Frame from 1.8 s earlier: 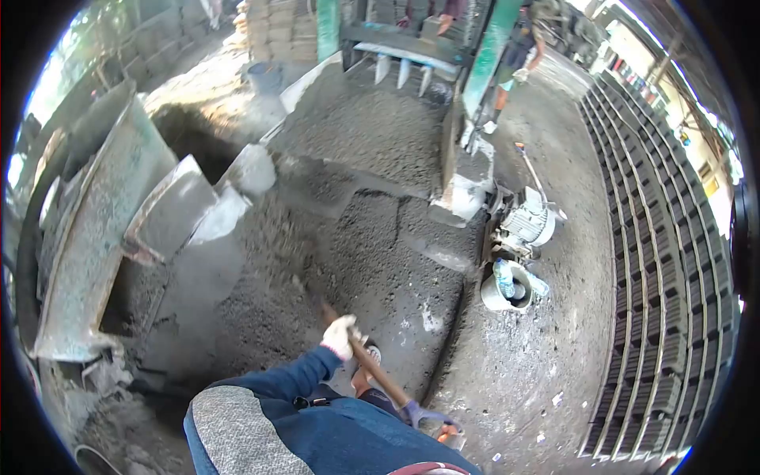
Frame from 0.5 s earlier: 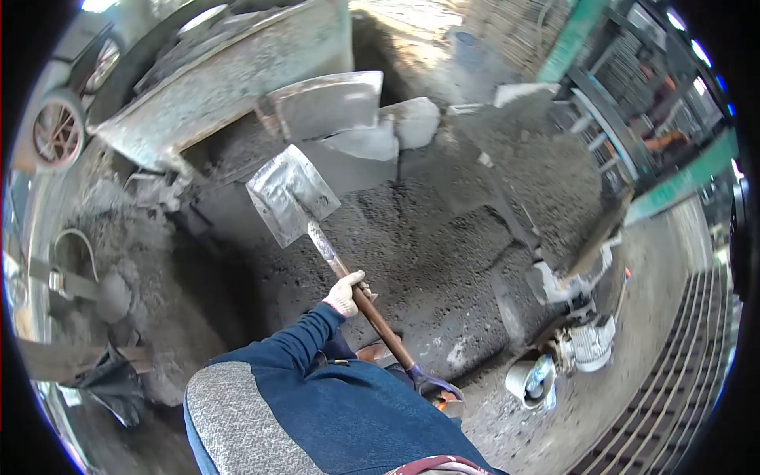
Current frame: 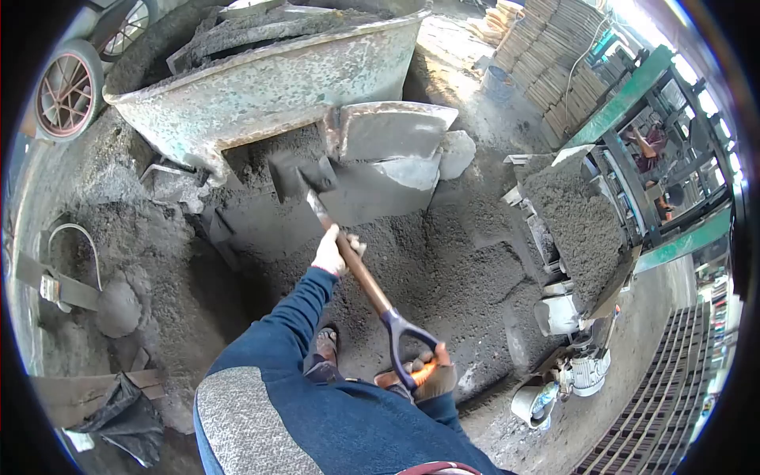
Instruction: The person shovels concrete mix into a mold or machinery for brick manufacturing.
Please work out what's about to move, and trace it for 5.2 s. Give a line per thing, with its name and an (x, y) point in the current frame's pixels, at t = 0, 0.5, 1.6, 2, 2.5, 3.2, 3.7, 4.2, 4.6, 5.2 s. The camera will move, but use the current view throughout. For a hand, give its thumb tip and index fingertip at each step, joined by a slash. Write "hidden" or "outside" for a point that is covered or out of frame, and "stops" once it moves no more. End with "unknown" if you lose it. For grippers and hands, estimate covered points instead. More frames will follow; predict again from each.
shovel with wooden shaft and blue D-grip: (349, 254) (333, 255) (284, 195) (327, 255) (383, 375) (618, 314) (550, 318) (572, 301) (588, 287) (519, 369)
left hand: (335, 229)/(348, 238) (317, 227)/(340, 232) (289, 236)/(299, 238) (327, 232)/(333, 240) (390, 354)/(388, 361) (628, 278)/(623, 281) (583, 329)/(580, 330) (595, 290)/(593, 291) (606, 266)/(603, 267) (547, 384)/(543, 384)
right hand: (448, 345)/(433, 356) (415, 333)/(407, 326) (308, 260)/(316, 256) (386, 349)/(393, 337) outside/(431, 474) (550, 411)/(562, 418) (448, 443)/(449, 442) (496, 425)/(494, 426) (532, 385)/(533, 386) outside

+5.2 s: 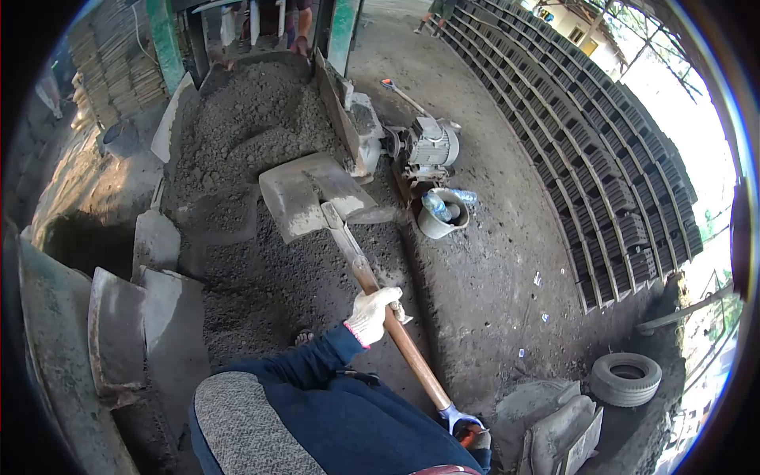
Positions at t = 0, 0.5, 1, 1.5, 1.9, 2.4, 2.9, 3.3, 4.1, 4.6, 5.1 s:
shovel with wooden shaft and blue D-grip: (372, 289) (352, 241) (346, 188) (399, 228) (262, 117) (299, 188) (288, 361) (197, 430) (292, 386) (374, 367) (309, 390)
left hand: (395, 289)/(393, 294) (355, 211)/(358, 209) (315, 118)/(320, 132) (325, 195)/(397, 211) (235, 121)/(254, 121) (302, 180)/(308, 186) (253, 345)/(262, 350) (185, 406)/(193, 402) (276, 379)/(284, 380) (379, 357)/(383, 358) (313, 382)/(314, 383)
right hand: (465, 419)/(460, 421) (436, 380)/(435, 380) (454, 305)/(456, 300) unknown

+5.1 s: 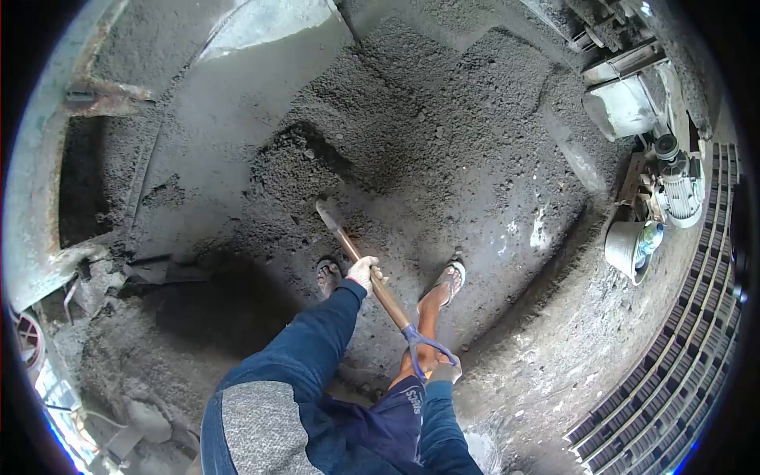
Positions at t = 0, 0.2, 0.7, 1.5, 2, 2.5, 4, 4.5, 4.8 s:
shovel with wooden shaft and blue D-grip: (360, 264) (357, 270) (526, 126) (334, 288) (336, 297) (482, 135) (398, 249) (496, 328) (424, 217)
left hand: (374, 260)/(374, 262) (385, 276)/(384, 279) (624, 208)/(610, 207) (348, 275)/(350, 279) (371, 307)/(370, 310) (602, 240)/(582, 238) (487, 296)/(486, 316) (519, 333)/(516, 338) (427, 199)/(426, 205)
right hand: (441, 355)/(444, 353) (449, 377)/(453, 378) (507, 336)/(509, 345) (418, 364)/(418, 363) (447, 392)/(447, 391) (508, 341)/(509, 345) (502, 365)/(502, 359) (548, 441)/(551, 435) (497, 299)/(502, 297)

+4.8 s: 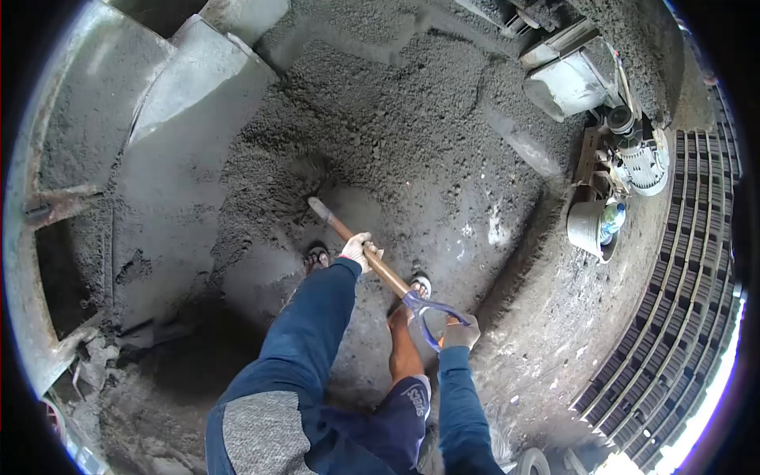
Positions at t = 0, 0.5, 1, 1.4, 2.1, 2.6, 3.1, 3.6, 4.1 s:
shovel with wooden shaft and blue D-grip: (366, 252) (323, 325) (564, 302) hidden (293, 369) (383, 292) (432, 247) (384, 256) (705, 160)
left hand: (368, 232)/(367, 239) (342, 319)/(342, 325) (603, 390)/(590, 396) unknown
right hand: (451, 317)/(455, 314) (424, 402)/(421, 401) (473, 453)/(472, 452) outside (483, 399)/(486, 397) (500, 362)/(504, 358) (503, 343)/(507, 338) (487, 358)/(485, 357) (609, 382)/(610, 378)

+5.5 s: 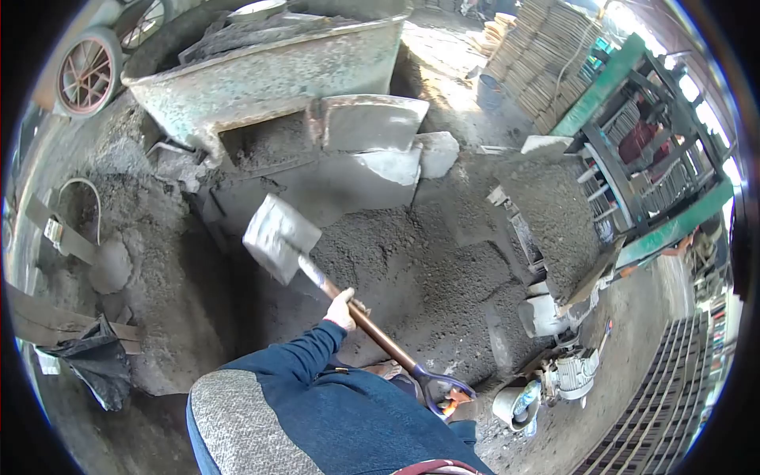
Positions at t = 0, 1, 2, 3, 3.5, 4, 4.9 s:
shovel with wooden shaft and blue D-grip: (344, 303) (340, 238) (282, 199) (373, 330) (582, 307) (522, 274) (400, 321)
left hand: (351, 289)/(352, 296) (348, 222)/(345, 230) (287, 182)/(287, 188) (387, 314)/(383, 318) (600, 289)/(592, 290) (550, 268)/(542, 272) (390, 258)/(389, 267)
right hand: (449, 391)/(449, 389) (442, 333)/(438, 343) (341, 268)/(338, 273) (390, 449)/(387, 451) (497, 426)/(493, 428) (423, 388)/(435, 384) (422, 385)/(434, 387)

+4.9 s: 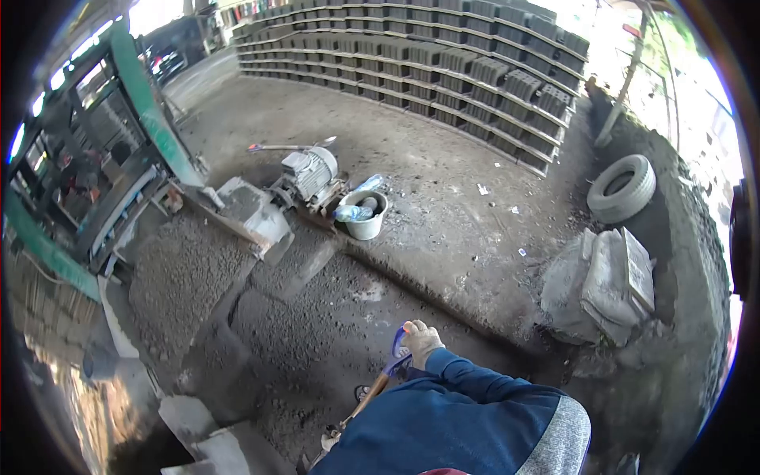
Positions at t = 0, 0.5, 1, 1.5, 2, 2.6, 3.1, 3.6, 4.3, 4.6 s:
shovel with wooden shaft and blue D-grip: (366, 401) (346, 401) (367, 433) (402, 435) (399, 423) (327, 355) (316, 351) (328, 366) (288, 342) (250, 325)
left hand: (315, 433)/(323, 430) (297, 411)/(310, 415) (334, 436)/(344, 436) (367, 446)/(379, 445) (360, 427)/(370, 427) (284, 321)/(287, 327) (271, 314)/(274, 320) (266, 322)/(272, 328) (260, 311)/(262, 313) (225, 294)/(229, 296)
right hand: (412, 355)/(407, 342) (417, 348)/(427, 323) (455, 363)/(457, 364) (473, 360)/(473, 358) (486, 358)/(483, 354) (482, 360)/(478, 370) (480, 362)/(473, 374) (492, 374)/(470, 394) (439, 367)/(432, 367) (377, 360)/(372, 361)

